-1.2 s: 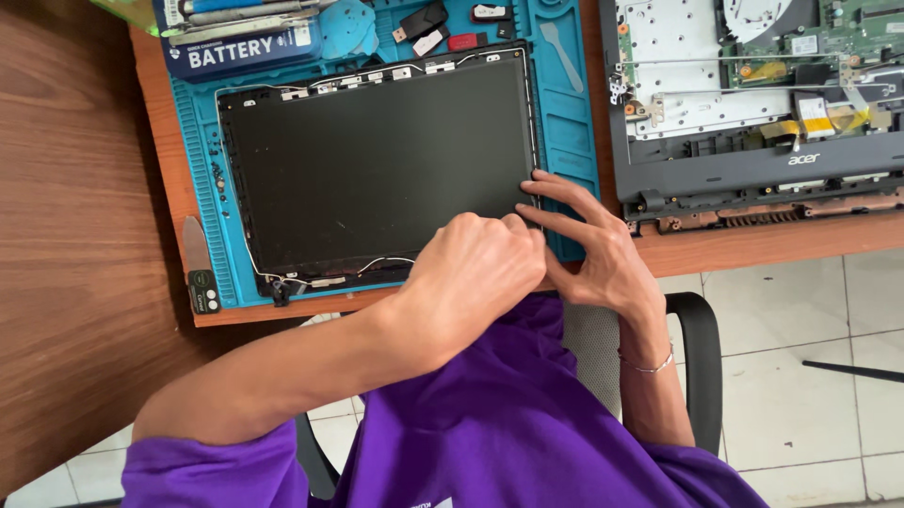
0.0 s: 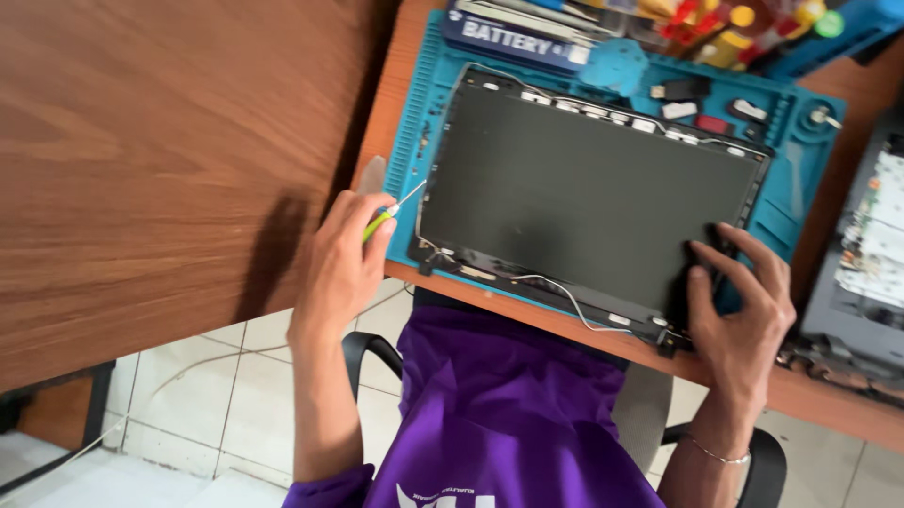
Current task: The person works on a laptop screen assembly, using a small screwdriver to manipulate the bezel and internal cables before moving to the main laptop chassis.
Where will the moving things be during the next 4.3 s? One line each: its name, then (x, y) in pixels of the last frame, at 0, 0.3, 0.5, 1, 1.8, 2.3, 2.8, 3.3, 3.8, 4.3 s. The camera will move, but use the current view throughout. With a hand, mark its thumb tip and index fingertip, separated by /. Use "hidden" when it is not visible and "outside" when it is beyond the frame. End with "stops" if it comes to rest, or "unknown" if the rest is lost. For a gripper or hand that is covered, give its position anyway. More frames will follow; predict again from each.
small green-handled screwdriver: (384, 217) (372, 217) (373, 219) (377, 224) (383, 145) (398, 127) (408, 121) (403, 112) (477, 80) (614, 80)
thin white antenna cable with gold connector: (569, 295) (569, 295) (569, 295) (569, 295) (569, 295) (569, 295) (584, 298) (582, 274) (600, 266) (600, 266)
left hand: (390, 220)/(389, 200) (383, 223)/(388, 194) (382, 225)/(395, 191) (385, 224)/(386, 176) (390, 141)/(387, 126) (399, 121)/(394, 110) (407, 123)/(400, 103) (396, 130)/(391, 103) (461, 92)/(459, 84) (574, 80)/(593, 69)
right hand: (701, 270)/(699, 252) (706, 269)/(700, 248) (705, 268)/(700, 247) (707, 266)/(703, 243) (706, 265)/(711, 241) (713, 265)/(723, 237) (657, 314)/(668, 287) (642, 333)/(651, 323) (643, 334)/(657, 325) (642, 334)/(658, 328)

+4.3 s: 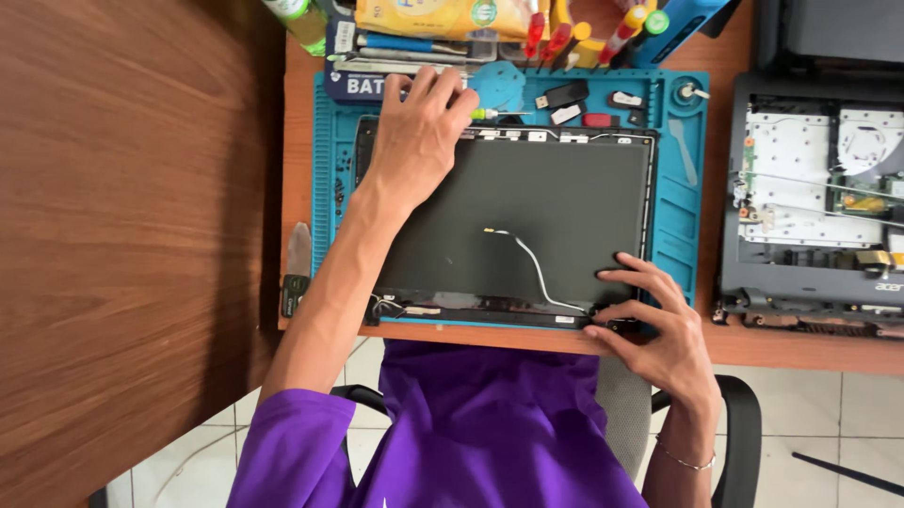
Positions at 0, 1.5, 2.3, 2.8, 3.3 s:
small green-handled screwdriver: (480, 114) (591, 103) stops
thin white antenna cable with gold connector: (537, 265) (537, 265) (537, 265) (537, 265) (507, 265)
left hand: (453, 116)/(466, 103) (561, 110)/(557, 94) (537, 114)/(534, 95) (575, 281)/(573, 256) (599, 330)/(599, 320)
right hand: (588, 331)/(600, 321) (595, 334)/(605, 324) (600, 336)/(610, 326) (609, 331)/(617, 318) (623, 334)/(629, 305)

